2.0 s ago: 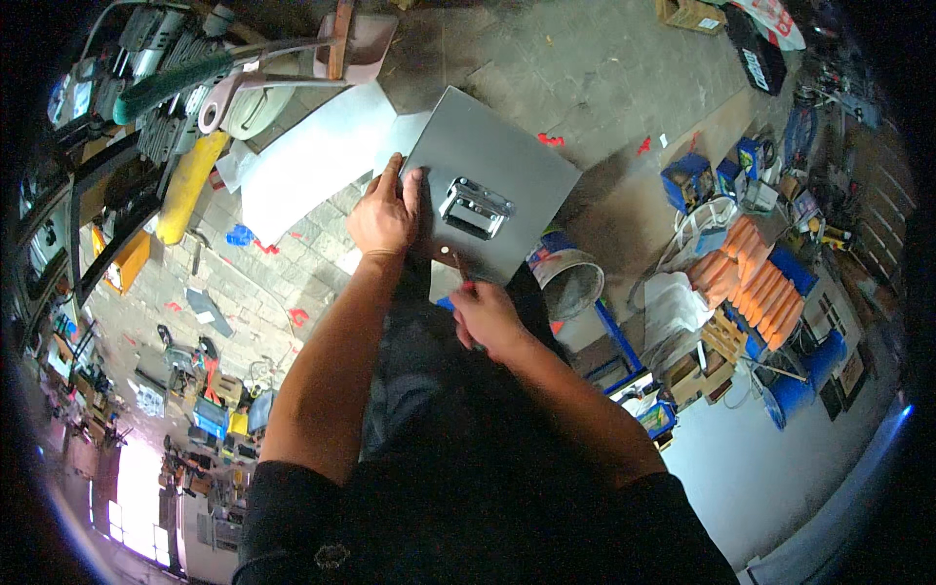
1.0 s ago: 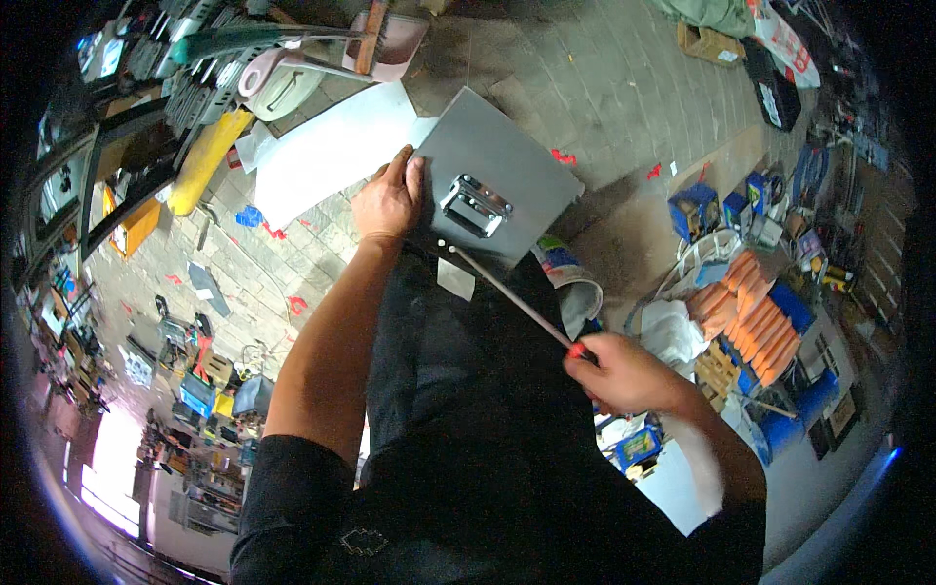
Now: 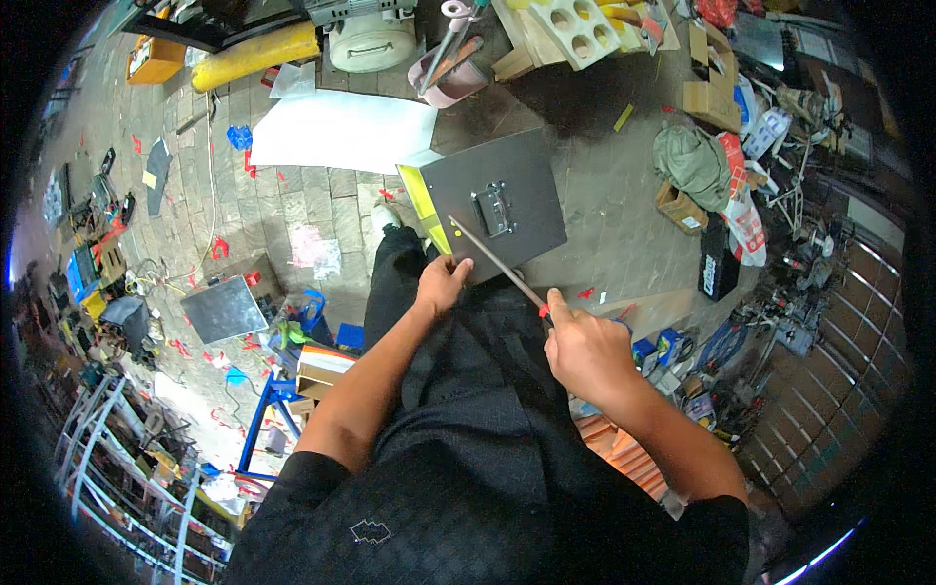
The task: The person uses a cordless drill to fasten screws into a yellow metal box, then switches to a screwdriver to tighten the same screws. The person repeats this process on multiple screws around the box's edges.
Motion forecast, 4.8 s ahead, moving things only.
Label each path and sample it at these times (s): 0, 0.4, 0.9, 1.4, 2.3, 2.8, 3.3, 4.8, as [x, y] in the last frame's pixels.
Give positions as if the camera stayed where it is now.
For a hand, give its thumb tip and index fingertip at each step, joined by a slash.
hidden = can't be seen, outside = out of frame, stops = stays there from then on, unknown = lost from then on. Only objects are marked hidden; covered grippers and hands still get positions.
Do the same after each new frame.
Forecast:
gray metal box with yellow interior: [484, 205] [483, 205] [485, 199] [483, 194] [476, 197] [469, 202] [462, 209] [453, 211]
long screwdriver-like tool with red and black handle: [519, 284] [533, 266] [532, 249] [520, 245] [504, 217] [478, 209] [458, 199] [461, 181]
left hand: [465, 262]/[454, 269] [458, 251]/[459, 259] [452, 248]/[453, 257] [459, 241]/[463, 249] [437, 246]/[458, 248] [441, 247]/[460, 249] [433, 254]/[453, 257] [448, 245]/[465, 253]
right hand: [556, 337]/[558, 295] [577, 295]/[577, 276] [578, 254]/[581, 246] [572, 250]/[571, 236] [557, 201]/[548, 185] [510, 190]/[504, 179] [476, 184]/[467, 168] [478, 176]/[476, 159]

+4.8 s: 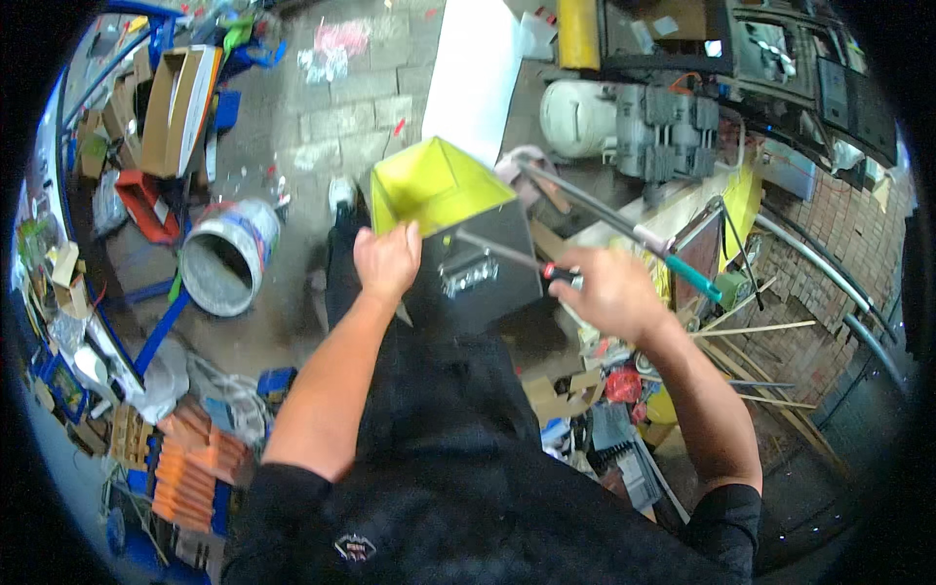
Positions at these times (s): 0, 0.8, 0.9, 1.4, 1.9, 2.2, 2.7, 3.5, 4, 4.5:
gray metal box with yellow interior: [453, 234] [461, 235] [464, 236] [459, 232] [459, 234] [462, 234] [454, 220] [457, 209] [457, 207] [456, 223]
long screwdriver-like tool with red and black handle: [529, 262] [466, 252] [466, 232] [474, 259] [473, 250] [470, 245] [465, 246] [472, 251] [480, 245] [456, 289]
right hand: [544, 282]/[554, 275] [463, 281]/[465, 288] [458, 268]/[461, 278] [471, 288]/[473, 298] [479, 282]/[481, 292] [474, 281]/[475, 290] [476, 280]/[482, 285] [440, 249]/[455, 256] [448, 240]/[462, 255] [420, 344]/[432, 343]

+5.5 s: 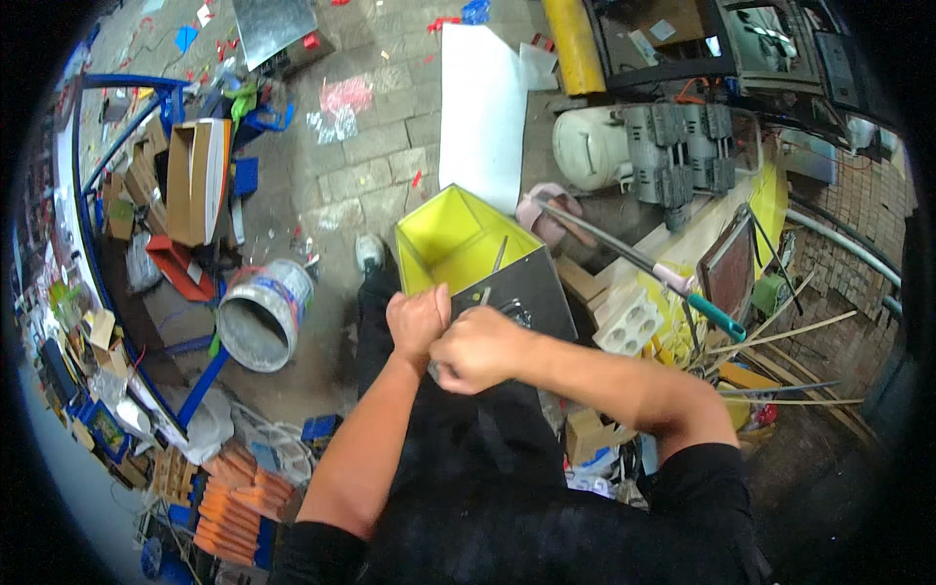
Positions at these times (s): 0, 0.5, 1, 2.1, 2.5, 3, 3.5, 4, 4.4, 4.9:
gray metal box with yellow interior: [480, 272] [465, 287] [462, 292] [472, 264] stops
long screwdriver-like tool with red and black handle: [486, 295] [533, 360] [703, 328] [486, 464] [222, 401] [135, 378] [148, 391] hidden hidden hidden
left hand: [437, 289]/[432, 308] [413, 297]/[409, 312] [411, 304]/[406, 318] [471, 440]/[501, 446] [238, 414]/[254, 406] [136, 366]/[150, 371] [149, 385]/[150, 390] [173, 259]/[177, 269] [176, 144]/[173, 157] [197, 23]/[195, 35]
right hand: [450, 381]/[462, 374] [536, 452]/[570, 449] [749, 377]/[734, 356] [500, 538]/[495, 501] [367, 466]/[355, 423] [391, 381]/[406, 344] [463, 378]/[476, 365] [502, 175]/[508, 174] [583, 26]/[589, 40] outside

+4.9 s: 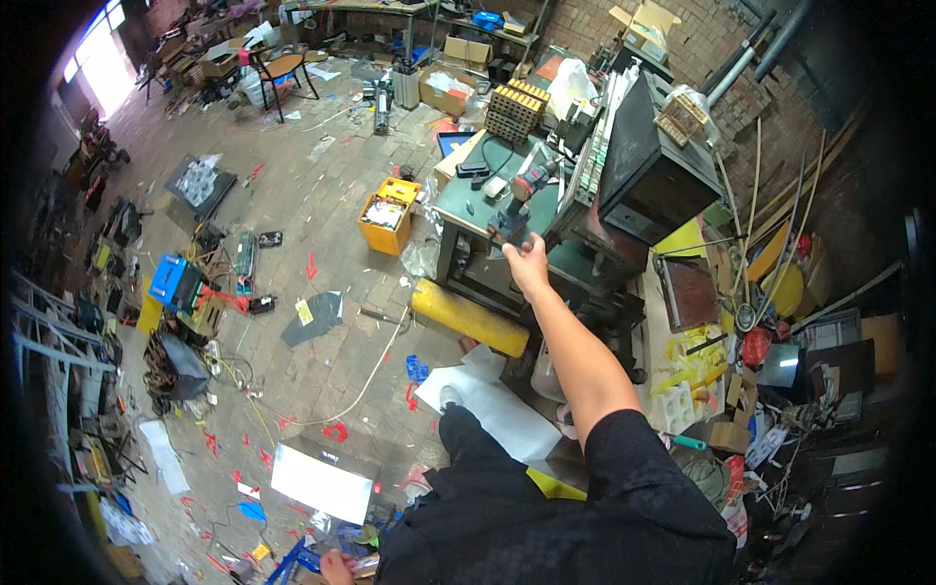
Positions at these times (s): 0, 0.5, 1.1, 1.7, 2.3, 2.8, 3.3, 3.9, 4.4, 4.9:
gray metal box with yellow interior: [556, 486] [556, 486] [556, 486] [556, 486] [556, 486] [556, 486] [589, 497] stops
cordless drill: [521, 197] [531, 204] [581, 491] outside outside [643, 546] [641, 533] [643, 524] [635, 522] [627, 525]
left hand: [335, 552]/[340, 555] [348, 533]/[347, 539] [397, 481]/[396, 474] [454, 532]/[447, 527] [474, 533]/[463, 534] [581, 551]/[562, 546] [587, 537]/[582, 539] [573, 536]/[578, 537] stops
right hand: [503, 248]/[530, 236] [510, 215]/[525, 207] [551, 492]/[556, 468] outside/[624, 579] outside/[647, 577] [633, 547]/[634, 537] [641, 531]/[638, 521] [647, 520]/[641, 511] [639, 517]/[636, 508] [633, 519]/[633, 508]

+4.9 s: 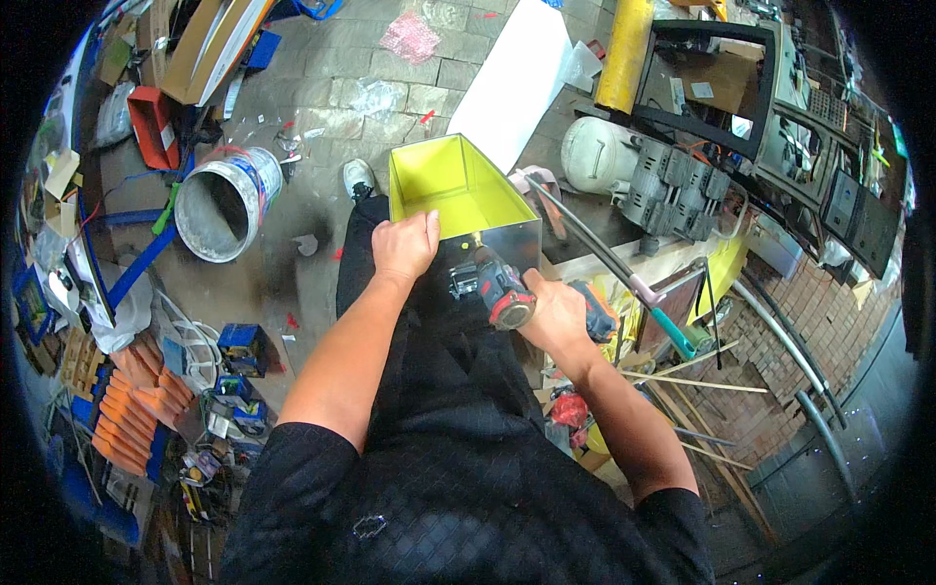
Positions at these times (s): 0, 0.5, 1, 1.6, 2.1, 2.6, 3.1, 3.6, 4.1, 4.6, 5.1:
right hand: [513, 301]/[531, 292] [514, 294]/[536, 283] [519, 297]/[540, 283] [516, 302]/[536, 286] [517, 304]/[538, 290] [520, 306]/[540, 292] [532, 314]/[538, 293] [511, 309]/[533, 295] [514, 309]/[535, 294] stops

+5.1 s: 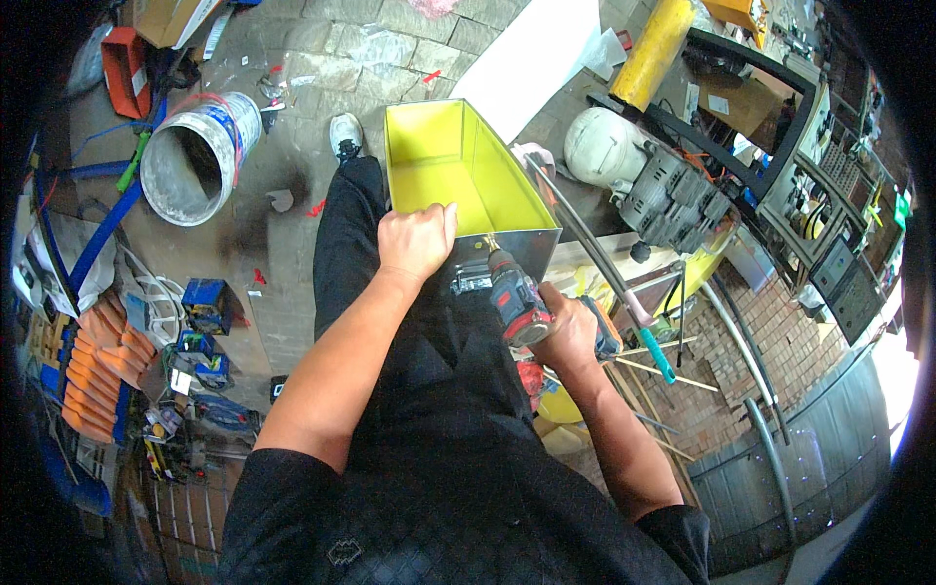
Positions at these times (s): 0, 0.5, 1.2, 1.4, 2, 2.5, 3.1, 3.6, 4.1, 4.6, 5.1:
left hand: [451, 207]/[435, 228] [455, 209]/[438, 230] [456, 209]/[437, 230] [456, 211]/[438, 229] [454, 211]/[440, 212] [454, 188]/[435, 205] [458, 216]/[437, 234] stops
right hand: [519, 324]/[541, 303] [518, 322]/[543, 309] [518, 321]/[543, 311] [521, 322]/[546, 310] [513, 324]/[539, 311] [517, 311]/[534, 292] [503, 323]/[518, 312] [496, 322]/[502, 332] [489, 323]/[496, 333] [485, 322]/[489, 331] [491, 335]/[505, 319]

